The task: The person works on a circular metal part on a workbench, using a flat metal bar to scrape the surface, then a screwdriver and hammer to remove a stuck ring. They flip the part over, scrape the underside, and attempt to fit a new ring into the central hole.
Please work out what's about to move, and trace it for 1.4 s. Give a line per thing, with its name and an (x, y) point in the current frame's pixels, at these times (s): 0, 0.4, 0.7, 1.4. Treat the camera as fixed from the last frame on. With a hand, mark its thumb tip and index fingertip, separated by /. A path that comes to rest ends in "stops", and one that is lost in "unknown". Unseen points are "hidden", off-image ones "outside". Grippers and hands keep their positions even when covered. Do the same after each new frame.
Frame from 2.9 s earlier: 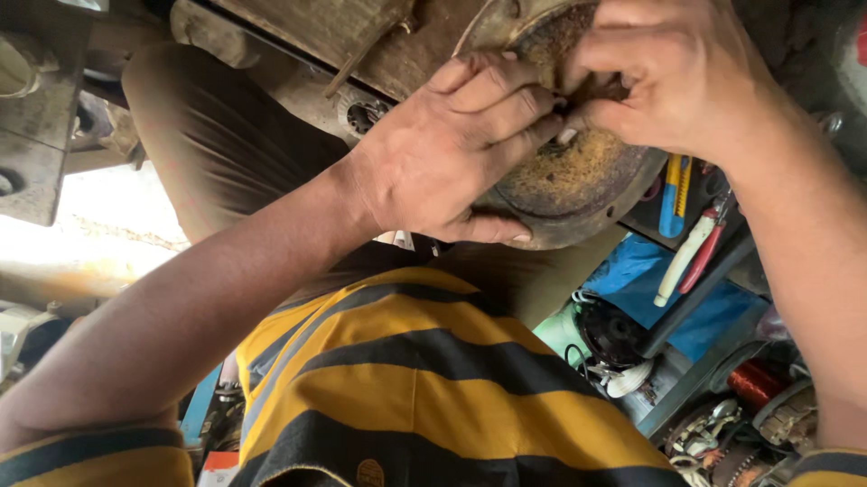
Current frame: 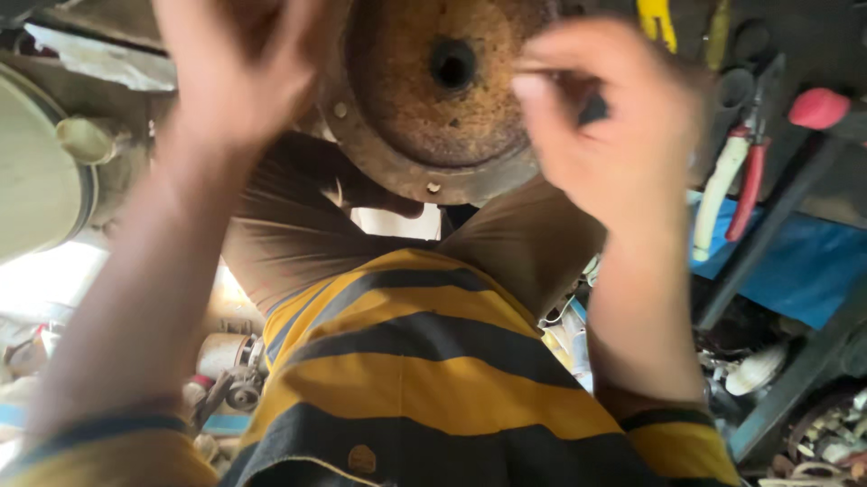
left hand: outside (362, 171)/(354, 118) (411, 176)/(426, 151) (415, 175)/(429, 153)
right hand: (536, 74)/(543, 55) (544, 28)/(543, 9) (489, 62)/(477, 52) (459, 78)/(465, 63)

